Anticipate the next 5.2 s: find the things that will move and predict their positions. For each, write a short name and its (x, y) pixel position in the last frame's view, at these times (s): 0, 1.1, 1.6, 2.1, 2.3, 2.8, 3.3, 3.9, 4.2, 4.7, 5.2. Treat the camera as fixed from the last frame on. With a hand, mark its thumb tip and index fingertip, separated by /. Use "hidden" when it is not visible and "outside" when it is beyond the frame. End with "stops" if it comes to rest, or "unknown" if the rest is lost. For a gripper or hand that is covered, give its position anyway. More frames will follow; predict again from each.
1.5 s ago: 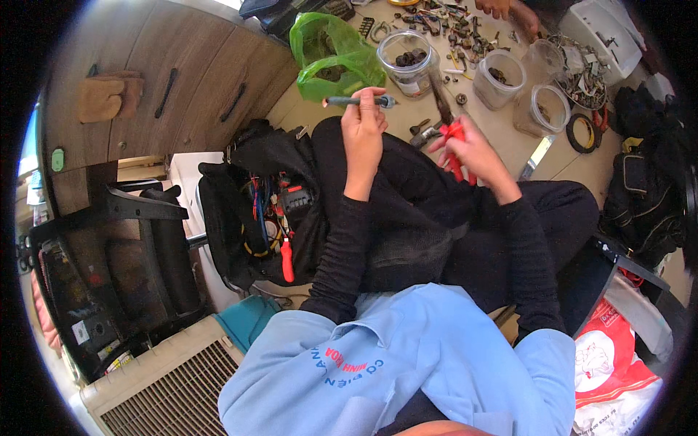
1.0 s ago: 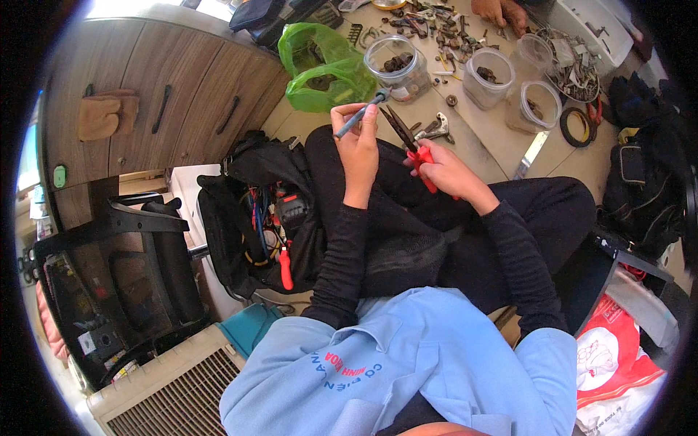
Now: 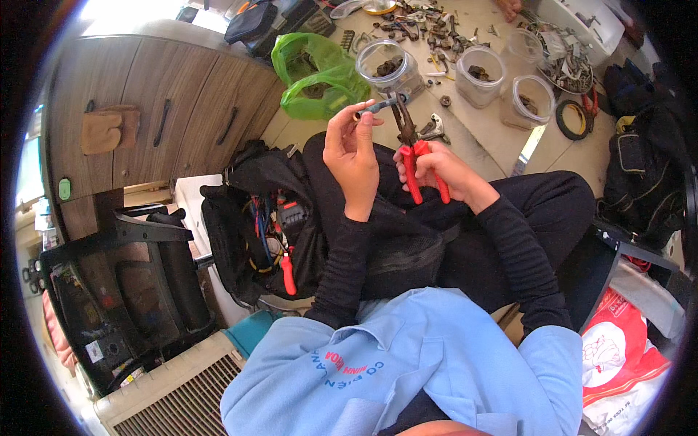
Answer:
red-handled long-nose pliers: (411, 145) (481, 91) (476, 101) (472, 100) (471, 101) (479, 99) (485, 97) (486, 99) (483, 99) (480, 99) (427, 140)
grey pipe with flare nut: (380, 106) (448, 52) (467, 42) (453, 43) (453, 44) (465, 39) (480, 36) (486, 38) (483, 40) (480, 42) (419, 81)
metal pipe cutter: (433, 130) (426, 127) (409, 135) (416, 139) (414, 138) (425, 137) (426, 132) (421, 132) (418, 131) (415, 129) (368, 135)
left hand: (362, 114)/(359, 105) (418, 140)/(412, 132) (394, 144)/(437, 140) (420, 168)/(415, 143) (422, 169)/(398, 132) (419, 171)/(409, 133) (410, 148)/(408, 130) (389, 136)/(419, 159) (389, 142)/(416, 156) (383, 139)/(396, 134) (333, 117)/(333, 120)
right hand: (419, 172)/(400, 160) (463, 98)/(465, 100) (448, 102)/(450, 110) (439, 110)/(449, 113) (438, 110)/(449, 114) (442, 105)/(452, 110) (450, 101)/(457, 105) (452, 101)/(460, 104) (450, 103)/(458, 104) (450, 100)/(454, 106) (410, 141)/(401, 147)

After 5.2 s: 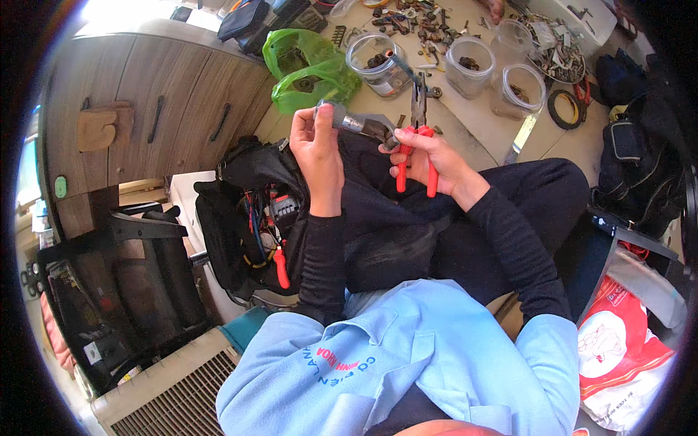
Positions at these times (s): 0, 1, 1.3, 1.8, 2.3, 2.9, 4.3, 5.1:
red-handled long-nose pliers: (418, 129) (416, 129) (409, 145) (390, 155) (389, 150) stops
grey pipe with flare nut: (408, 71) (406, 69) (369, 122) (355, 142) (351, 138) (350, 138) (354, 133) (356, 132)
metal pipe cutter: (358, 124) (361, 121) (321, 139) (301, 152) (309, 146) (308, 144) (315, 140) (318, 142)
left hand: (323, 107)/(323, 110) (322, 109)/(336, 89) (299, 128)/(295, 121) (287, 142)/(282, 132) (292, 135)/(288, 122) (288, 135)/(292, 124) (295, 126)/(297, 114) (295, 125)/(299, 117)
right hand: (400, 130)/(391, 137) (400, 132)/(394, 142) (393, 156)/(404, 163) (379, 164)/(395, 163) (376, 163)/(393, 166) (376, 163)/(393, 166) (375, 162)/(391, 170) (377, 160)/(393, 172)

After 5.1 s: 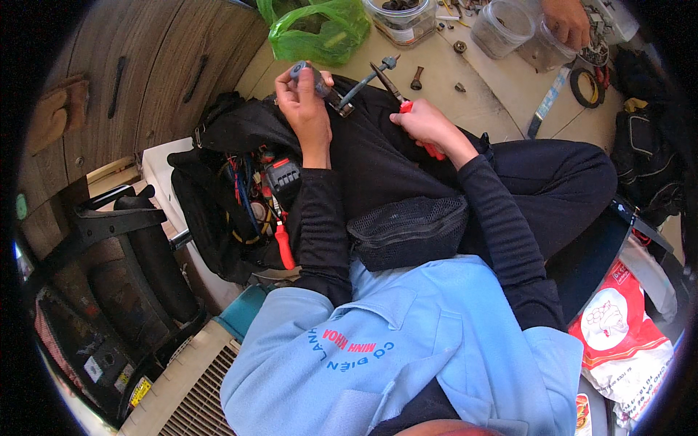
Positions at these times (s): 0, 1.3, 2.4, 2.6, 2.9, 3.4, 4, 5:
red-handled long-nose pliers: (404, 104) (403, 104) (408, 105) (410, 106) (408, 106) (408, 104) (412, 109) (420, 116)
grey pipe with flare nut: (365, 83) (366, 83) (369, 83) (371, 83) (370, 82) (370, 82) (373, 92) (388, 90)
metal pipe cutter: (327, 94) (327, 93) (325, 93) (322, 92) (324, 92) (326, 91) (327, 83) (347, 66)
left hand: (299, 73)/(303, 63) (305, 70)/(301, 69) (302, 77)/(299, 73) (294, 78)/(294, 77) (287, 79)/(301, 70) (303, 75)/(320, 66) (345, 65)/(341, 81) (368, 55)/(360, 45)
right hand: (390, 116)/(407, 130) (390, 117)/(407, 129) (395, 119)/(411, 125) (396, 119)/(414, 126) (396, 120)/(411, 126) (398, 120)/(409, 127) (400, 119)/(415, 131) (407, 129)/(420, 137)

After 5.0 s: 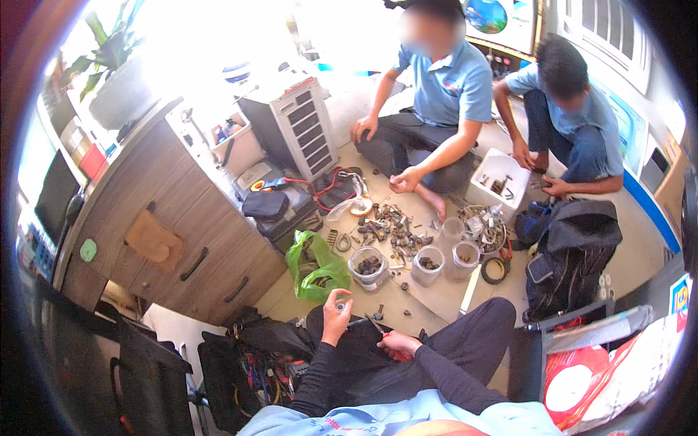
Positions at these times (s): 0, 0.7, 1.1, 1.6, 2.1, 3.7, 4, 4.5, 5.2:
red-handled long-nose pliers: (384, 335) (382, 334) (386, 340) (386, 335) (384, 325) (405, 335) (404, 330) (392, 341) (394, 330)
grey pipe with flare nut: (362, 320) (366, 318) (365, 325) (363, 321) (365, 310) (370, 318) (376, 310) (379, 306) (379, 291)
metal pipe cutter: (340, 306) (345, 308) (348, 318) (353, 332) (358, 348) (318, 309) (328, 315) (334, 308) (354, 308)
left hand: (352, 300)/(347, 294) (359, 302)/(352, 296) (369, 310)/(360, 315) (344, 306)/(340, 308) (364, 354)/(375, 349) (317, 283)/(315, 251) (310, 282)/(308, 264) (327, 260)/(321, 256) (400, 356)/(404, 347)
right hand: (376, 344)/(385, 348) (376, 343)/(382, 347) (377, 352)/(388, 356) (378, 345)/(387, 350) (377, 328)/(384, 328) (388, 340)/(400, 342) (389, 337)/(398, 336) (379, 344)/(387, 342) (370, 346)/(369, 343)

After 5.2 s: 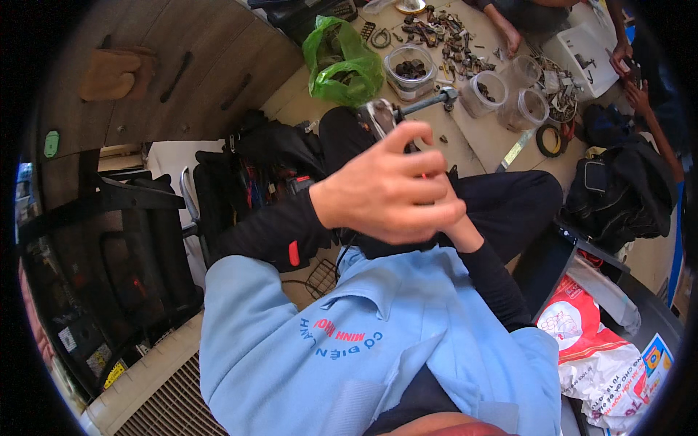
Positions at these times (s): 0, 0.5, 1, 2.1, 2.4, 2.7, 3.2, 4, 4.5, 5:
red-handled long-nose pliers: (435, 166) (442, 155) (450, 178) (445, 158) (444, 153) (452, 150) (465, 159) (460, 183) (451, 194) hidden
grey pipe with flare nut: (423, 105) (464, 88) (467, 122) (401, 137) (460, 95) (474, 89) (492, 101) (474, 136) (472, 117) (447, 128)
metal pipe cutter: (386, 122) (412, 145) (382, 124) (365, 156) (410, 137) (414, 160) (409, 146) (398, 128) (413, 140) (384, 143)
left hand: (438, 213)/(449, 203) (430, 215)/(413, 147) (376, 112)/(379, 69) (396, 244)/(415, 239) (452, 219)/(434, 191) (432, 222)/(427, 174) (419, 187)/(419, 139) (369, 31)/(376, 42) (360, 42)/(349, 42) (461, 253)/(477, 253)
right hand: (395, 179)/(395, 173) (415, 153)/(420, 156) (421, 175)/(435, 175) (395, 218)/(390, 206) (417, 152)/(432, 157) (424, 141)/(440, 146) (437, 149)/(452, 145) (439, 180)/(451, 174) (415, 196)/(427, 206) (418, 215)/(416, 204)

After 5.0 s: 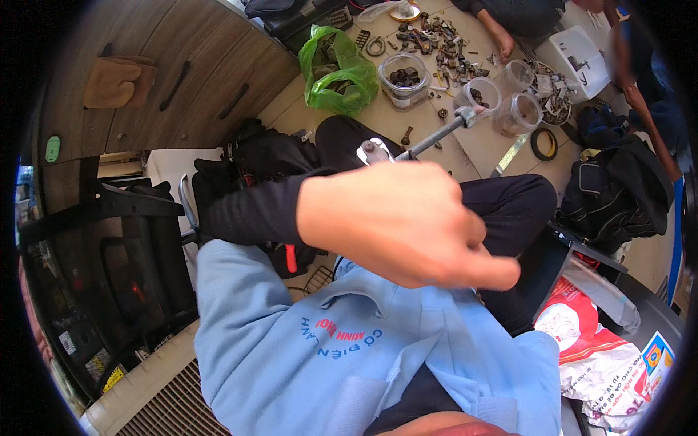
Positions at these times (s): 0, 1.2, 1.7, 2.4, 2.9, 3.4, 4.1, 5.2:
red-handled long-nose pliers: hidden (470, 190) (465, 196) (460, 181) (464, 166) (471, 196) (498, 185) (504, 160)
grey pipe with flare nut: (438, 136) (470, 217) (479, 177) (488, 130) (473, 130) (487, 136) (508, 155) (532, 125)
metal pipe cutter: (374, 155) (406, 205) (424, 153) (440, 189) (445, 169) (457, 174) (461, 108) (505, 153)
left hand: (451, 259)/(466, 259) (440, 177)/(443, 220) (426, 123)/(439, 130) (434, 196)/(441, 197) (469, 209)/(472, 208) (448, 253)/(460, 229) (461, 46)/(464, 62) (491, 215)/(497, 181)
right hand: (411, 222)/(409, 212) (462, 172)/(478, 171) (453, 190)/(463, 179) (439, 178)/(450, 183) (455, 170)/(470, 163) (442, 194)/(441, 191) (482, 185)/(493, 181) (491, 153)/(496, 160)

